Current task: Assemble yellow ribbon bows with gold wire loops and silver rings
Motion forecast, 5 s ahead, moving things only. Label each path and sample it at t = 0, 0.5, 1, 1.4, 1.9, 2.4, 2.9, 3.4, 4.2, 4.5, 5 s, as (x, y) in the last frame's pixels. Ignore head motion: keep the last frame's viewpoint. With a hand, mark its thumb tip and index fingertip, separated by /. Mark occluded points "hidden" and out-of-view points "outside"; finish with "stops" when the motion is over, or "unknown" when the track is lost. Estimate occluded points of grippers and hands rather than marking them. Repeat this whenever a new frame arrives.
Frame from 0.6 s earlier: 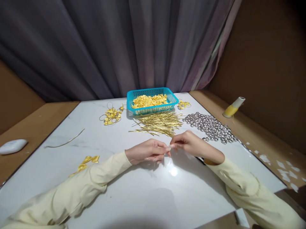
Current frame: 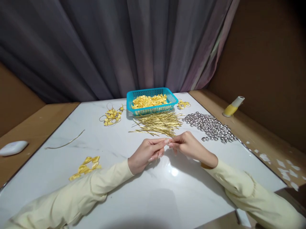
thin clear plastic string: (168, 142) (169, 142) (168, 145) (165, 143) (167, 144) (166, 148) (167, 148) (167, 140) (165, 138) stops
left hand: (168, 141)/(174, 143) (167, 142)/(164, 154) (169, 144)/(173, 150) (167, 139)/(166, 147) (166, 142)/(164, 156) (159, 154)/(160, 160) (167, 151)/(161, 162) (165, 136)/(169, 145) (165, 135)/(163, 145) (166, 134)/(166, 142) (166, 133)/(162, 145)
right hand: (169, 144)/(175, 155) (176, 137)/(168, 127) (175, 145)/(175, 152) (168, 146)/(173, 154) (167, 146)/(172, 155) (177, 152)/(173, 154) (173, 150)/(171, 152) (169, 144)/(165, 140) (167, 140)/(170, 135) stops

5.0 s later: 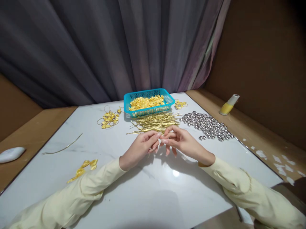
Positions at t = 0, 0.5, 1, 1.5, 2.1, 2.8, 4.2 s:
left hand: (162, 134)/(158, 146) (162, 134)/(162, 142) (160, 134)/(160, 138) (161, 138)/(161, 144) (162, 138)/(159, 148) (161, 146)/(163, 146) (161, 141)/(160, 148)
right hand: (163, 140)/(166, 137) (162, 140)/(163, 142) (163, 141)/(163, 138) (164, 141)/(158, 143) (164, 139)/(162, 141) (163, 140)/(166, 143) (162, 141)/(167, 145)

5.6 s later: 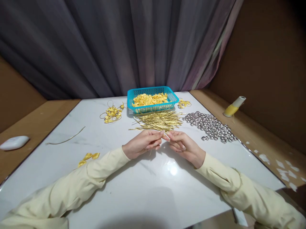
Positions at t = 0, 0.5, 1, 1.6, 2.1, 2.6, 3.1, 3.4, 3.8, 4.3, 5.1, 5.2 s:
left hand: (165, 133)/(168, 142) (165, 133)/(166, 143) (163, 129)/(167, 134) (166, 144)/(163, 153) (165, 133)/(166, 142) (166, 135)/(167, 141) (166, 135)/(168, 142) (166, 136)/(169, 140) (164, 134)/(165, 141) (162, 135)/(164, 141) (162, 134)/(162, 139) (162, 134)/(163, 138)
right hand: (167, 136)/(170, 140) (166, 133)/(163, 133) (166, 140)/(167, 146) (172, 142)/(169, 145) (166, 138)/(164, 136) (165, 136)/(171, 139) (167, 135)/(166, 138) (166, 136)/(171, 140) (167, 136)/(171, 140) (166, 138)/(170, 139) (167, 134)/(167, 132) (167, 135)/(164, 132)

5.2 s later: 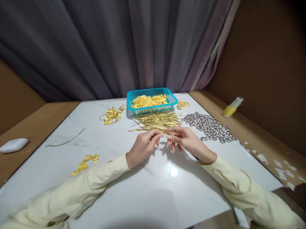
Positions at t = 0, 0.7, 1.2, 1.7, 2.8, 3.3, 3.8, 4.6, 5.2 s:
thin clear plastic string: (164, 134) (164, 136) (163, 134) (163, 134) (164, 135) (166, 136) (166, 138) stops
left hand: (161, 135)/(162, 140) (163, 137)/(164, 142) (163, 135)/(164, 140) (162, 135)/(163, 139) (162, 138)/(162, 145) (167, 139)/(165, 146) (168, 142)/(167, 149) (168, 144)/(165, 151) (169, 144)/(163, 151)
right hand: (166, 136)/(164, 133) (164, 139)/(166, 144) (165, 134)/(165, 138) (168, 138)/(162, 133) (166, 133)/(166, 137) (169, 135)/(166, 136) (167, 136)/(166, 137) (167, 140)/(168, 142) (167, 140)/(167, 143)

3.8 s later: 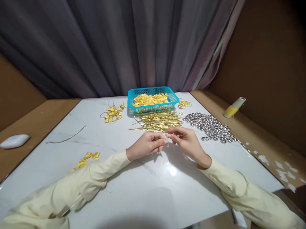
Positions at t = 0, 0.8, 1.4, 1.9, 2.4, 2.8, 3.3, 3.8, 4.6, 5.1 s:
left hand: (169, 141)/(167, 148) (169, 143)/(165, 150) (169, 143)/(164, 150) (169, 141)/(167, 148) (169, 142)/(170, 145) (169, 141)/(169, 146) (167, 140)/(167, 143) (170, 140)/(171, 143) (168, 139)/(169, 144) (168, 140)/(170, 140)
right hand: (168, 135)/(166, 135) (167, 139)/(169, 140) (168, 139)/(168, 142) (168, 139)/(167, 140) (170, 136)/(173, 138) (172, 132)/(176, 135) (178, 126)/(181, 130) (173, 132)/(174, 136) (170, 140)/(170, 140) (173, 140)/(170, 144)

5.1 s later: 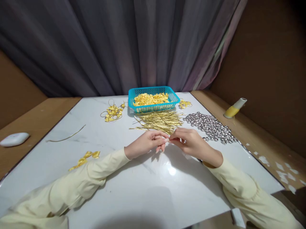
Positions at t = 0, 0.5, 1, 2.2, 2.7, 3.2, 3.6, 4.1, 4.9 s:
black thread snips: hidden hidden hidden hidden (192, 151) (217, 166) (209, 165) (191, 170) (180, 167)
thin clear plastic string: (169, 139) (167, 144) (167, 147) (170, 150) (171, 152) (179, 156) (178, 153) (174, 151) (169, 153)
left hand: (169, 140)/(171, 140) (163, 143)/(165, 150) (165, 145)/(166, 151) (166, 151)/(165, 158) (170, 147)/(170, 153) (171, 151)/(173, 152) (172, 150)/(174, 150) (174, 151)/(173, 149) (172, 153)/(168, 149)
right hand: (174, 140)/(171, 144) (175, 144)/(175, 148) (174, 148)/(174, 153) (178, 153)/(183, 159) (198, 156)/(198, 158) (218, 169)/(209, 162) (212, 164)/(202, 155) (192, 164)/(181, 168) (179, 161)/(182, 177)

